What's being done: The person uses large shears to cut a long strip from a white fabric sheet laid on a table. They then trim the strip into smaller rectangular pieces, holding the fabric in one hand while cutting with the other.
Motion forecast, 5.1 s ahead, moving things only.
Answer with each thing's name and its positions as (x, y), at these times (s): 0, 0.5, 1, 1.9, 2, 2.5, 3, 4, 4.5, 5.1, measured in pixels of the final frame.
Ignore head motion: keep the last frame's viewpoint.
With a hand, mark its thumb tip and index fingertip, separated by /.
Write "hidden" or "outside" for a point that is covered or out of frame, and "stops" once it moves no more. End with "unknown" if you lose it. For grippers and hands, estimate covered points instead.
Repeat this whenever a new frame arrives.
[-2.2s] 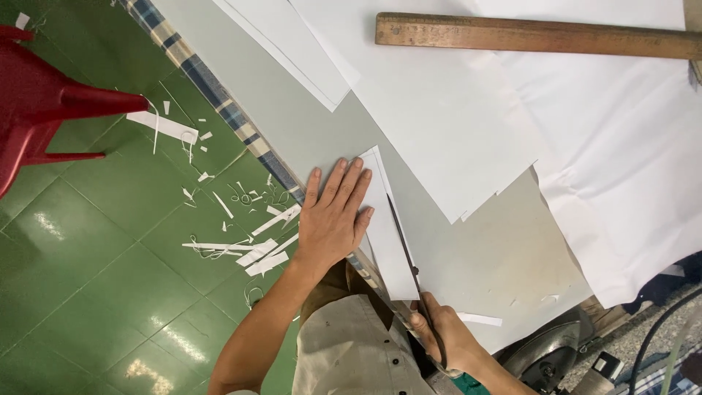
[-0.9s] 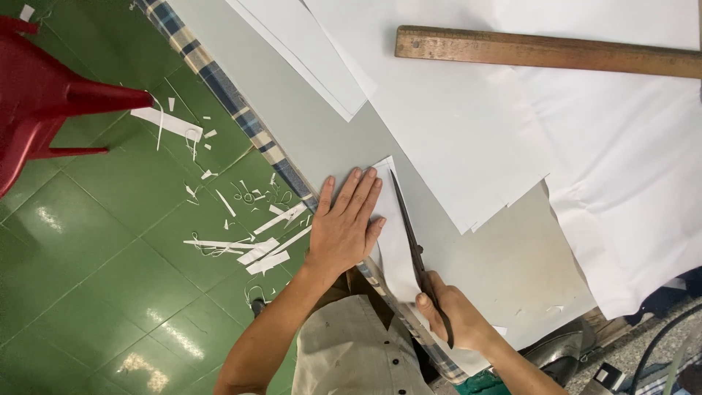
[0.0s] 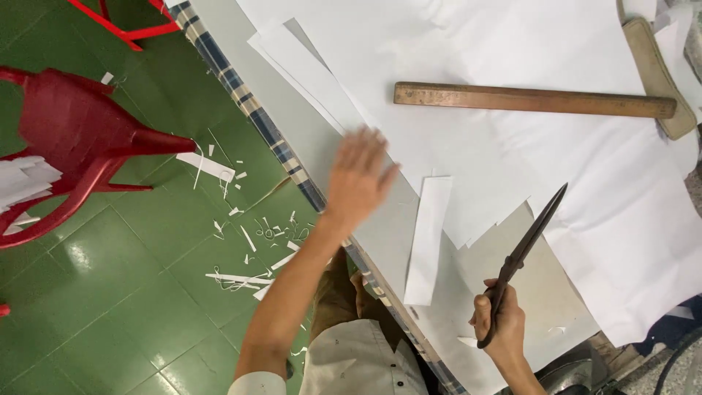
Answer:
large dark metal shears: (512, 263) (436, 243) (520, 258) (435, 338) (428, 332) (420, 319) (419, 317) (415, 305) (413, 301) (408, 281)
white rectangular fabric strip: (310, 83) (359, 210) (402, 276) (376, 238) (373, 235) (362, 230) (363, 227) (375, 227) (372, 223) (368, 215)
left hand: (402, 164)/(388, 139) (369, 215)/(368, 178) (391, 223)/(393, 215) (383, 252)/(375, 220) (383, 252)/(375, 221) (383, 252)/(375, 221) (383, 252)/(375, 221) (376, 241)/(366, 210) (376, 232)/(369, 198) (376, 233)/(369, 198)
right hand: (479, 298)/(485, 286) (409, 279)/(444, 266) (491, 294)/(509, 286) (450, 380)/(440, 381) (436, 381)/(436, 382) (423, 367)/(418, 353) (422, 362)/(418, 354) (417, 347)/(415, 345) (414, 345)/(413, 342) (406, 322)/(406, 317)

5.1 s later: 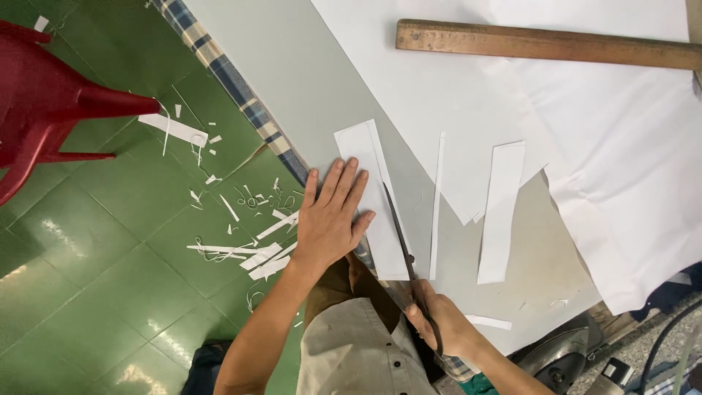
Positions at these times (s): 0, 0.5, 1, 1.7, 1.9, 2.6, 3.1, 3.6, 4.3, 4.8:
large dark metal shears: (408, 260) (407, 258) (408, 260) (400, 233) (401, 235) (393, 210) (407, 205) (555, 266) (571, 187) (547, 39)
white rectangular fabric strip: (373, 201) (374, 201) (375, 200) (374, 200) (375, 201) (368, 199) (369, 199) (369, 201) (422, 146) outside
thin white fabric offcut: hidden hidden hidden hidden hidden hidden (397, 179) (420, 201) stops
left hand: (374, 210)/(366, 170) (368, 183)/(362, 139) (368, 182)/(361, 140) (367, 180)/(360, 138) (367, 180)/(360, 138) (367, 181)/(358, 138) (367, 182)/(356, 137) (364, 202)/(372, 196) (390, 80)/(423, 69) (343, 23)/(340, 70)
right hand: (407, 307)/(406, 297) (405, 305)/(402, 292) (407, 305)/(406, 308) (394, 275)/(398, 282) (396, 276)/(398, 283) (388, 254)/(391, 254) (399, 251)/(401, 253) (513, 302)/(512, 290) (455, 211)/(492, 202) (347, 107)/(417, 80)

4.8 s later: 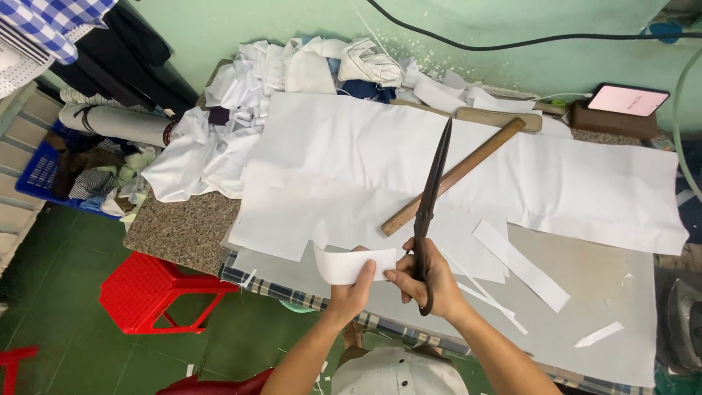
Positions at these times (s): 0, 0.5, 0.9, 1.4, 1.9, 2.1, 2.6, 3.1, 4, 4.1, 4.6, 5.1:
large dark metal shears: (424, 215) (394, 264) (382, 284) (387, 281) (391, 277) (392, 277) (391, 277) (392, 276) (394, 277) (394, 277) (397, 268) (397, 269)
white rectangular fabric strip: (349, 266) (326, 244) (325, 244) (331, 240) (336, 236) (337, 235) (337, 237) (337, 236) (338, 237) (339, 236) (354, 250) (354, 252)
left hand: (372, 259)/(380, 269) (338, 237)/(331, 231) (337, 234)/(328, 224) (344, 230)/(333, 220) (349, 225)/(341, 215) (349, 224)/(340, 215) (349, 225)/(337, 212) (350, 225)/(343, 216) (350, 226)/(348, 215) (353, 226)/(344, 216) (367, 243)/(358, 234) (367, 244)/(356, 231)
right hand: (389, 276)/(402, 251) (403, 319)/(389, 292) (396, 337)/(379, 315) (395, 335)/(385, 314) (399, 330)/(389, 306) (399, 329)/(390, 307) (399, 329)/(390, 307) (401, 329)/(390, 305) (400, 325)/(398, 316) (401, 325)/(397, 316) (392, 324)/(387, 291) (393, 321)/(392, 298)

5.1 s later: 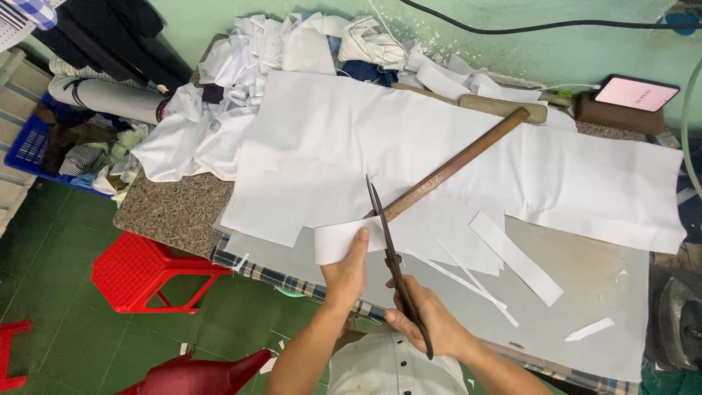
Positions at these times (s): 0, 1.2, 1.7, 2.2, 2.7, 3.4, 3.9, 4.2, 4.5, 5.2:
white rectangular fabric strip: (349, 240) (348, 243) (347, 241) (347, 240) (346, 236) (346, 234) (344, 231) (344, 229) (343, 227) (341, 221)
right hand: (386, 312)/(386, 289) (386, 313)/(387, 292) (388, 311)/(389, 293) (389, 309)/(392, 293) (393, 308)/(396, 292) (397, 310)/(399, 294) (399, 310)/(401, 294) (400, 309)/(402, 293) stops

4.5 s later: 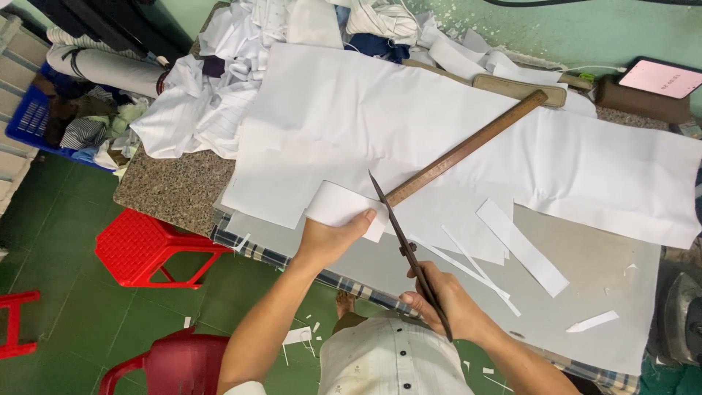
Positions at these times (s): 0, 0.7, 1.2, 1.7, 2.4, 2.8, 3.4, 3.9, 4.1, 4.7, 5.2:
large dark metal shears: (407, 249) (408, 250) (408, 250) (409, 252) (410, 254) (414, 249) (459, 201) (439, 210) (409, 235) (406, 250) (406, 250)
white rectangular fabric strip: (347, 212) (345, 205) (345, 203) (343, 203) (345, 203) (350, 210) (410, 243) (390, 237) (381, 243) (376, 218) (376, 220)
left hand: (371, 214)/(366, 208) (369, 215)/(363, 206) (369, 214)/(365, 206) (368, 215)/(364, 209) (368, 218)/(364, 212) (371, 227)/(365, 215) (420, 280)/(423, 266) (398, 223)/(399, 232) (377, 210)/(381, 206) (375, 206)/(375, 218) (376, 208)/(373, 230)
right hand: (405, 296)/(407, 280) (406, 297)/(409, 284) (408, 296)/(412, 284) (411, 296)/(414, 284) (412, 300)/(415, 288) (417, 298)/(419, 282) (423, 252)/(437, 237) (414, 267)/(424, 235) (416, 300)/(396, 260) (401, 307)/(399, 283) (400, 306)/(399, 282)

